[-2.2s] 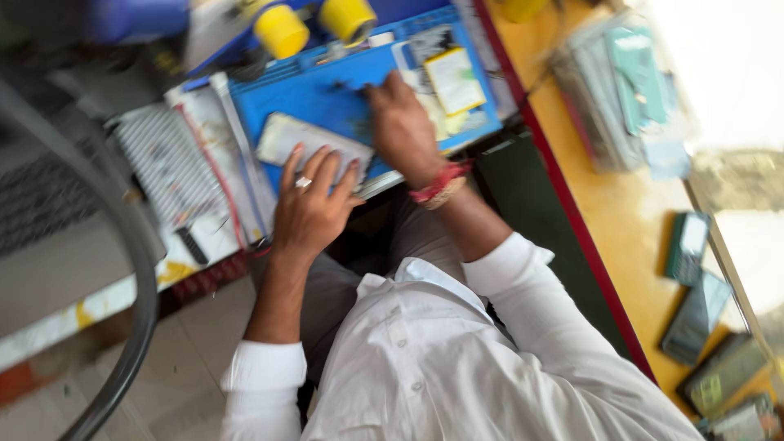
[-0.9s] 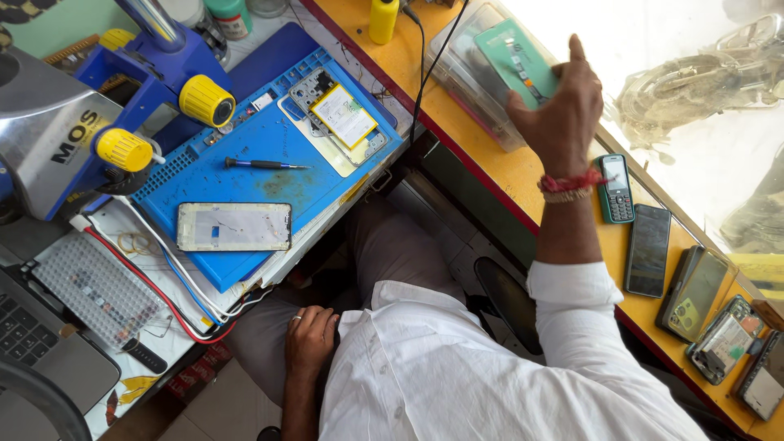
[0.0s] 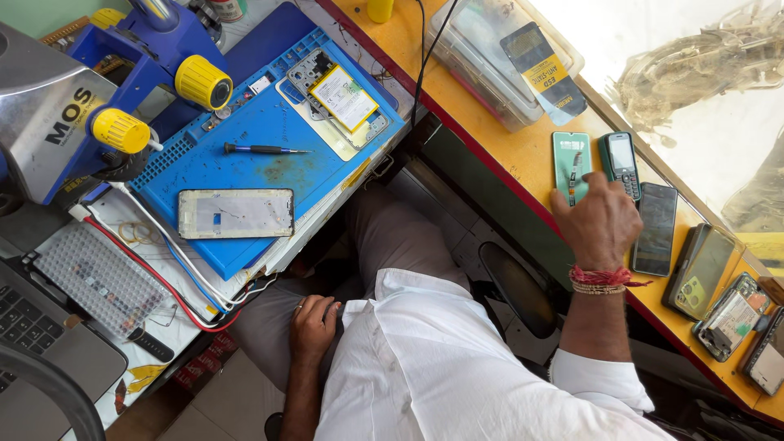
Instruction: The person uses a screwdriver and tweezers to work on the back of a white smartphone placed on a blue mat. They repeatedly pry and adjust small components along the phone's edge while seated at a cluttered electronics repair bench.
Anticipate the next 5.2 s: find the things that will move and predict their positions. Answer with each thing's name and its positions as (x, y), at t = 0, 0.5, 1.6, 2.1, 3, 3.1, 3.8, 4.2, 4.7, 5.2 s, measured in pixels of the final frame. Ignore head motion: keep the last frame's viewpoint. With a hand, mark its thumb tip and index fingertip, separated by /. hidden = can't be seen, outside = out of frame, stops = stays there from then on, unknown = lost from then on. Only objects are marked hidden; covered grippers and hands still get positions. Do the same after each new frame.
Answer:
metal tweezers: hidden hidden hidden hidden (538, 62) (501, 79) (331, 162) (334, 170) (335, 189) (293, 217)
teal phone back cover: (572, 172) (586, 188) stops
black and yellow ESD tweezers sleeve: (543, 72) (550, 75) (567, 157) stops
clear plastic toolbox lid: (505, 51) (505, 51) (587, 18) (507, 50) stops
left hand: (337, 304)/(332, 299) (334, 303)/(328, 299) (332, 293)/(327, 290) (334, 291)/(328, 287) (349, 280)/(343, 280) (346, 276)/(335, 288) (289, 224)/(284, 215) (293, 221)/(287, 212) (229, 238)/(177, 233) (236, 234)/(201, 225)
right hand: (558, 197)/(590, 186) (576, 110)/(564, 107) (605, 28)/(615, 10) (531, 46)/(550, 48) (517, 40)/(509, 45) (498, 81)/(490, 73) (312, 170)/(314, 161) (308, 174)/(310, 166) (302, 178)/(293, 177) (261, 225)/(244, 210)

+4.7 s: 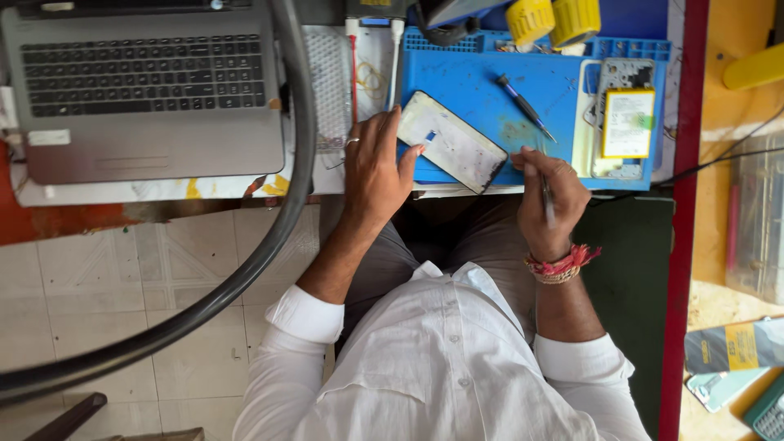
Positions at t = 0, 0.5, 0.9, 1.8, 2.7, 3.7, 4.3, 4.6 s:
metal tweezers: (545, 194) (504, 184) (461, 137) (441, 139) stops
left hand: (421, 148)/(398, 109) (420, 147)/(403, 117) (420, 145)/(393, 118) (406, 142)/(372, 111) stops
right hand: (526, 161)/(525, 155) (472, 166)/(475, 143) (435, 139)/(436, 129) (423, 137)/(421, 132) (422, 138)/(421, 134) (426, 136)/(423, 132) (418, 141)/(420, 137) (420, 139)/(421, 135)

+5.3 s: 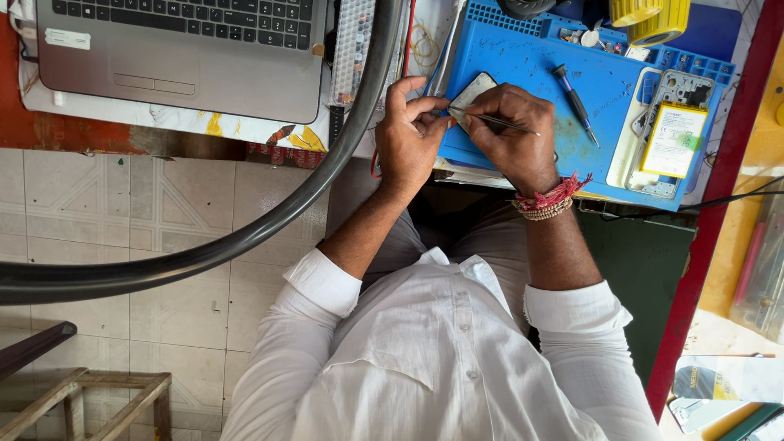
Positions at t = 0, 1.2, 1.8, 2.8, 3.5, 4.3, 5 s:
metal tweezers: (494, 120) (496, 117) (495, 119) (500, 113) (504, 110) (512, 106) (508, 106)
left hand: (449, 117)/(422, 80) (451, 116)/(425, 82) (451, 116)/(427, 81) (452, 116)/(428, 83) (451, 118)/(429, 63) (449, 118)/(433, 67) (449, 121)/(437, 53)
right hand: (472, 117)/(473, 112) (473, 112)/(477, 109) (473, 113)/(475, 109) (479, 104)/(483, 101) (483, 104)/(485, 100) (488, 97)/(492, 94) (491, 98)/(492, 93)

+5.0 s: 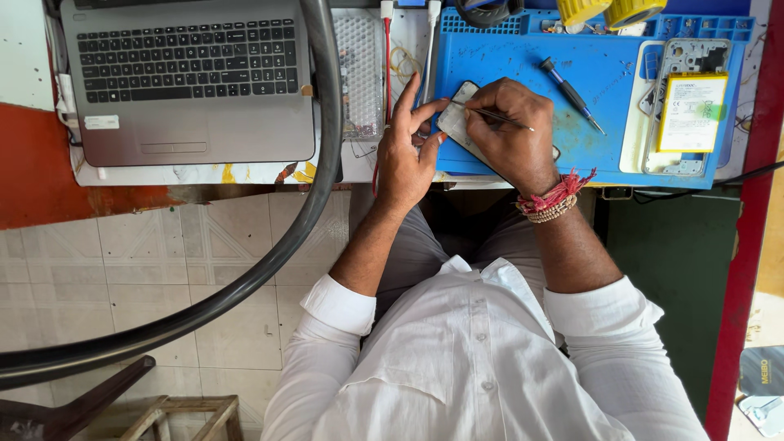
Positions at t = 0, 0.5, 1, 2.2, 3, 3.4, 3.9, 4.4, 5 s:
metal tweezers: (491, 115) (494, 112) (494, 114) (496, 109) (493, 107) (500, 106) (501, 107) (507, 103) (491, 116)
right hand: (473, 111)/(472, 106) (473, 103)/(477, 101) (471, 107)/(475, 105) (483, 110)/(487, 95) (476, 100)/(478, 95) (481, 97)/(485, 93) (481, 98)/(485, 94) (484, 92)/(486, 90) (473, 111)/(474, 105)

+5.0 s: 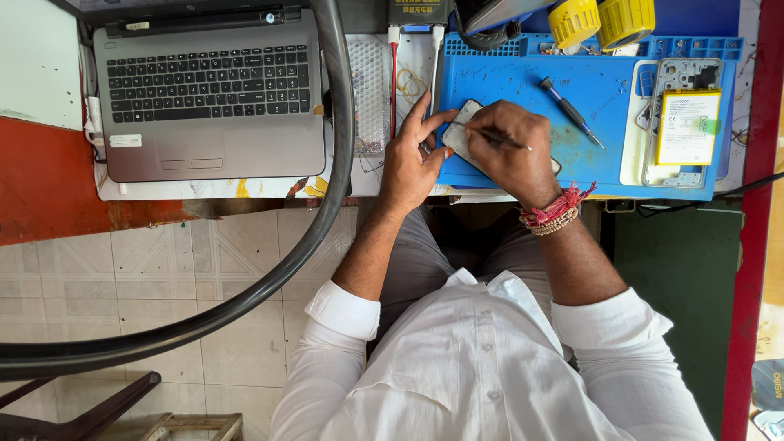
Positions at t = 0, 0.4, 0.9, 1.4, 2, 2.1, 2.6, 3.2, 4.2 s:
metal tweezers: (491, 135) (493, 135) (493, 134) (490, 136) (489, 139) (486, 144) (489, 130) (489, 103) (507, 95)
right hand: (475, 130)/(475, 125) (476, 131)/(475, 127) (473, 130)/(472, 126) (470, 135)/(469, 129) (467, 140)/(465, 134) (466, 143)/(465, 136) (470, 131)/(470, 125) (459, 120)/(468, 120) (480, 86)/(489, 97)

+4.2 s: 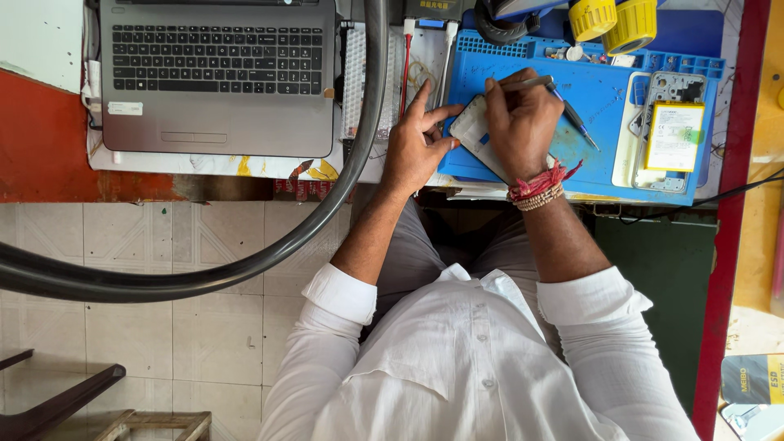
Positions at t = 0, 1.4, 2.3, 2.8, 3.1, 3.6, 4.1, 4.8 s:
metal tweezers: (514, 87) (531, 140) (505, 155) (504, 156) (504, 156) (506, 156) (506, 153) (499, 152)
left hand: (455, 139)/(425, 78) (470, 193)/(466, 163) (466, 178)/(469, 164) stops
right hand: (490, 76)/(497, 88) (502, 167)/(514, 145) (478, 149)/(483, 147) (477, 151)/(482, 148) (475, 153)/(481, 149) (478, 154)/(481, 150) (476, 150)/(481, 147) (472, 147)/(478, 142)

